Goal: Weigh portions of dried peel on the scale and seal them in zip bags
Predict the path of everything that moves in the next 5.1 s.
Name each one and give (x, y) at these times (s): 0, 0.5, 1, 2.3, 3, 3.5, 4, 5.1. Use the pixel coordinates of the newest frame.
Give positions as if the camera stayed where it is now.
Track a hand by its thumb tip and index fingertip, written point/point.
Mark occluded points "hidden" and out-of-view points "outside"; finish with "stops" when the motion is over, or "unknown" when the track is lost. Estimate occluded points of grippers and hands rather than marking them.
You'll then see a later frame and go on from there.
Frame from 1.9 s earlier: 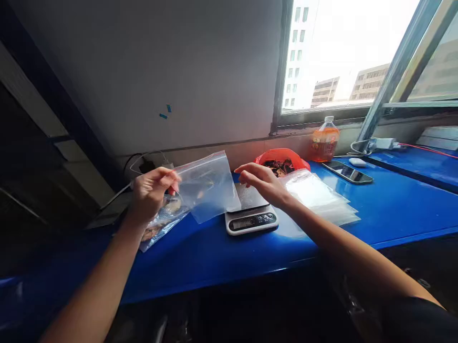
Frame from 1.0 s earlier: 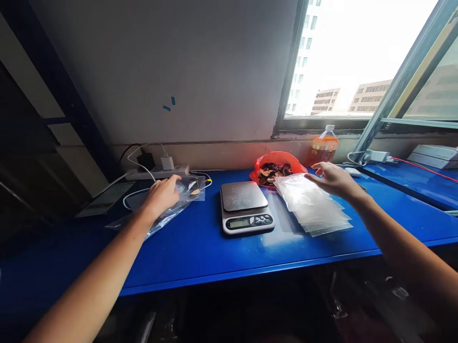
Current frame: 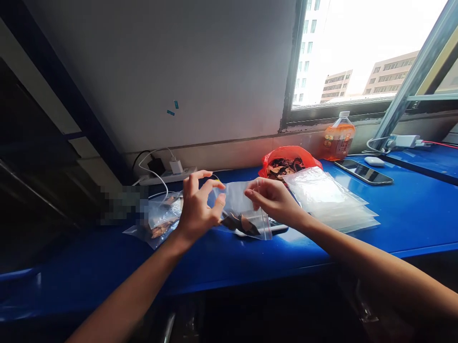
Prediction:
clear zip bag: (243, 210) (242, 214) (243, 214) (244, 216) (241, 208) (237, 206) (235, 203) (233, 203)
left hand: (220, 194)/(224, 191) (240, 201)/(236, 203) (244, 203)/(238, 200) (248, 210)/(238, 208) (244, 202)/(237, 205) (246, 204)/(237, 198) (245, 204)/(239, 205) (242, 205)/(239, 210)
right hand: (244, 191)/(248, 197) (243, 196)/(250, 206) (245, 197)/(244, 205) (238, 204)/(246, 208) (242, 194)/(243, 199) (240, 209)/(233, 190) (240, 207)/(234, 191) (244, 207)/(241, 190)

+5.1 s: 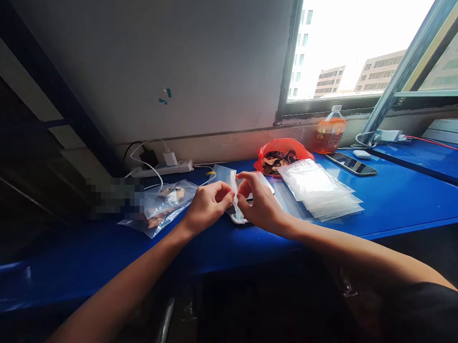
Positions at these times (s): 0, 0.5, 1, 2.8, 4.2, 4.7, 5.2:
clear zip bag: (229, 192) (220, 184) (209, 188) (243, 141) hidden (225, 163) (233, 204)
left hand: (238, 194)/(234, 199) (236, 191)/(233, 197) (231, 196)/(228, 201) (216, 165)/(209, 161) unknown
right hand: (240, 196)/(236, 179) (252, 188)/(246, 179) (234, 199)/(228, 179) (259, 156)/(256, 155) unknown

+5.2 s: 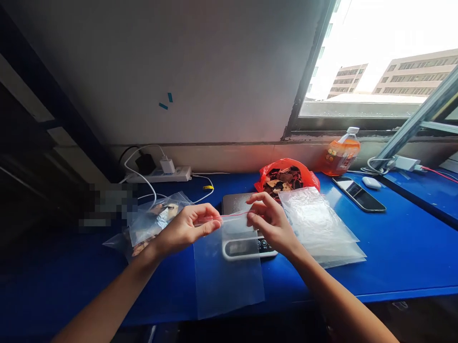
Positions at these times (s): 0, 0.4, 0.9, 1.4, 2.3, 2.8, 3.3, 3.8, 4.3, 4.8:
clear zip bag: (228, 264) (233, 244) (227, 267) (219, 257) (315, 206) (321, 222) stops
red plastic bag of dried peel: (287, 178) (287, 178) (287, 178) (287, 178) (287, 178) (287, 178) (287, 174) (287, 172) (286, 161) (295, 151)
left hand: (226, 222)/(220, 225) (216, 208)/(212, 216) (226, 225)/(229, 232) (212, 217)/(217, 220) (288, 186)/(284, 189) (302, 197)/(289, 179) (280, 152)/(278, 156) (278, 148)/(276, 150) (271, 141)/(272, 139) (277, 111)/(281, 107)
right hand: (248, 215)/(249, 208) (259, 208)/(256, 201) (233, 226)/(224, 218) (242, 224)/(230, 223) (352, 196)/(335, 203) (336, 206)/(336, 199) (305, 181)/(300, 179) (313, 168)/(312, 172) (323, 147)/(321, 149) (331, 130)/(326, 132)

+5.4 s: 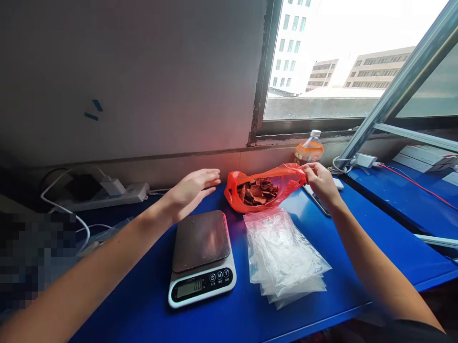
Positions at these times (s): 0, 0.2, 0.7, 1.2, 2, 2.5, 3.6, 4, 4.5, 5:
clear zip bag: (99, 240) (99, 240) (94, 259) outside outside outside hidden hidden (307, 200) (254, 175)
red plastic bag of dried peel: (262, 189) (263, 192) (264, 200) (243, 205) stops
left hand: (213, 173)/(218, 171) (156, 203)/(157, 201) (114, 246)/(95, 239) (106, 301)/(108, 285) outside/(115, 335) (119, 331)/(124, 321) outside unknown
right hand: (303, 168)/(301, 170) (316, 171)/(314, 173) (320, 199)/(317, 193) (135, 284)/(144, 263) outside/(103, 321) (134, 326)/(112, 305) outside (220, 314)/(210, 267) (328, 213)/(334, 197) (269, 162)/(267, 166)

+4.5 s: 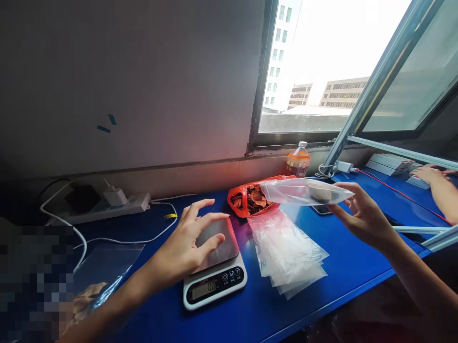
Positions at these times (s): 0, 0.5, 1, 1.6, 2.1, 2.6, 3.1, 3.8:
clear zip bag: (306, 192) (263, 177) (290, 169) (231, 287) (212, 335) (220, 294) (218, 287) (214, 341)
left hand: (221, 233)/(227, 221) (160, 242)/(165, 233) (179, 261)/(185, 235) (196, 249)/(193, 257) (202, 276)/(202, 269) (186, 258)/(199, 264) (187, 257)/(187, 266) (200, 279)/(199, 294)
right hand: (324, 205)/(326, 192) (270, 167)/(268, 171) (309, 169)/(305, 173) (271, 287)/(265, 300) (215, 271)/(209, 270) (230, 250)/(234, 257) (240, 247)/(243, 246) (213, 277)/(202, 285)

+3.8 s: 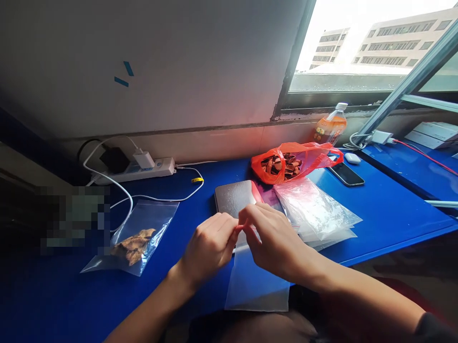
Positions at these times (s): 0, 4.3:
clear zip bag: (259, 272) (319, 210)
clear zip bag with dried peel: (134, 242) (169, 249)
left hand: (239, 227)/(239, 239) (188, 222)/(191, 227)

